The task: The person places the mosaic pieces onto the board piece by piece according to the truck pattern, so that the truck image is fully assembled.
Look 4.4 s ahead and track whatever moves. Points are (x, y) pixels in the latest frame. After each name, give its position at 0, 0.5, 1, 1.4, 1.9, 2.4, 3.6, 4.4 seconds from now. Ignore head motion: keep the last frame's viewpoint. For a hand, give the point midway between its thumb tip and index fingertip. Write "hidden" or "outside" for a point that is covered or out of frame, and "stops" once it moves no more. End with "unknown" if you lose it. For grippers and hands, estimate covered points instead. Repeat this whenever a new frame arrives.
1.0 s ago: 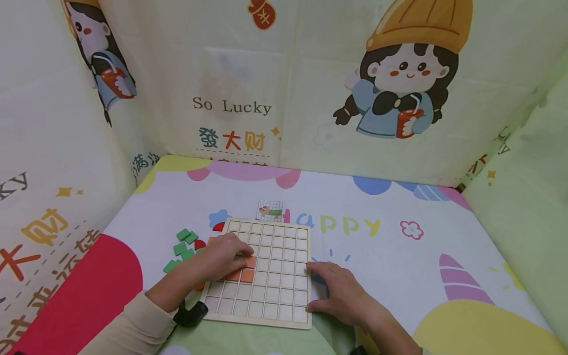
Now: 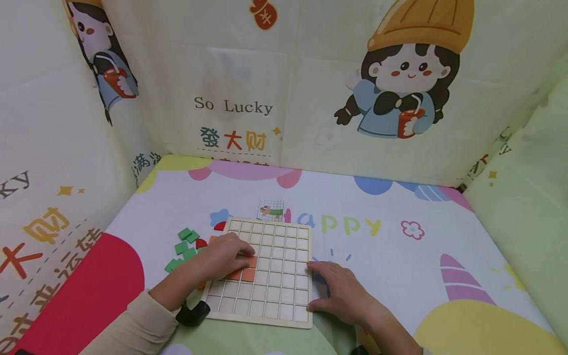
left hand: (250, 262) (251, 261) (251, 262) (251, 262) (240, 254) (220, 247) (214, 243) (214, 241)

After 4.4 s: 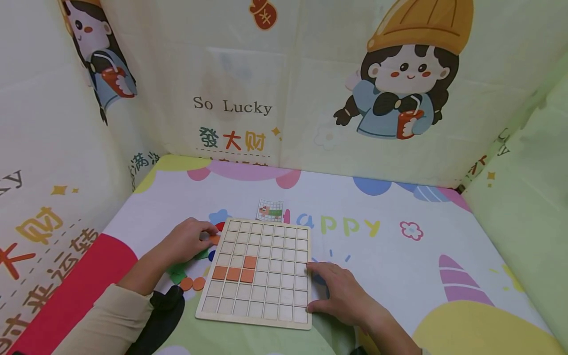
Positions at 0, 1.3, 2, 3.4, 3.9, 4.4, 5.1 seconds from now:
orange square tile: (214, 239) (213, 236) (233, 237) (250, 248) stops
left hand: (213, 242) (212, 238) (231, 239) (251, 250) stops

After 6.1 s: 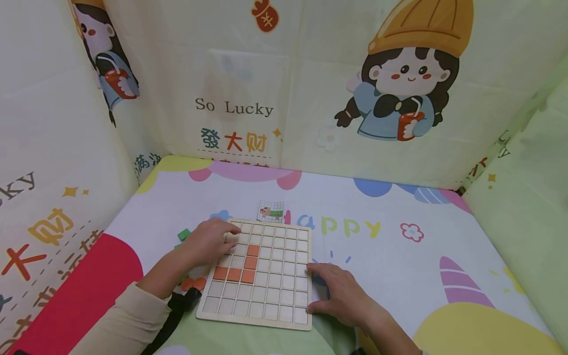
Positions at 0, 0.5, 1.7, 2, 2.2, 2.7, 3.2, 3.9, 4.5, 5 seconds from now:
left hand: (235, 240) (222, 232) (220, 230) (219, 233) stops

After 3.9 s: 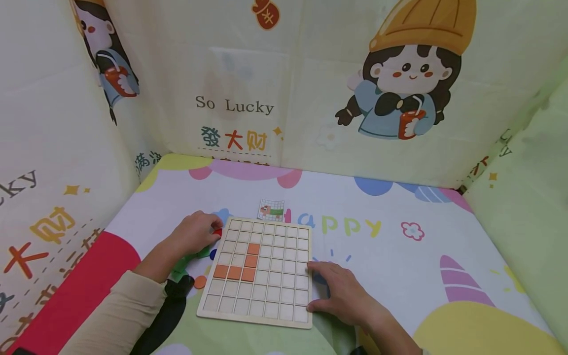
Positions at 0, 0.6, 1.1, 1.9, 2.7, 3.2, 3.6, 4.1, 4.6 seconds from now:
red quarter-circle tile: (218, 232) (218, 231) (217, 231) (228, 237) (239, 244) stops
left hand: (218, 235) (217, 235) (218, 234) (229, 240) (241, 247) stops

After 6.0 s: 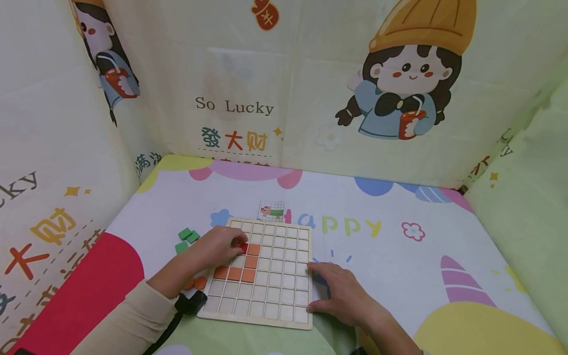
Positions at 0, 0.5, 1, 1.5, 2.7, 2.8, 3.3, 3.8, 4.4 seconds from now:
left hand: (243, 250) (233, 246) (212, 245) (201, 244) stops

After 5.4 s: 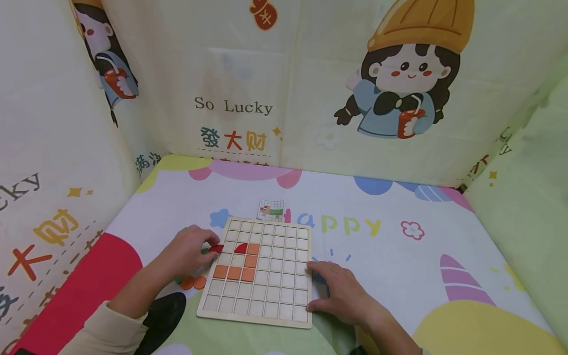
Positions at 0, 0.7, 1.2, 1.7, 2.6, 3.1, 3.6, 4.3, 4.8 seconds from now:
red quarter-circle tile: (217, 248) (223, 254) (225, 257) stops
left hand: (216, 255) (222, 259) (224, 260) (225, 261) (223, 264) (225, 261) (226, 259) (211, 258) (213, 257)

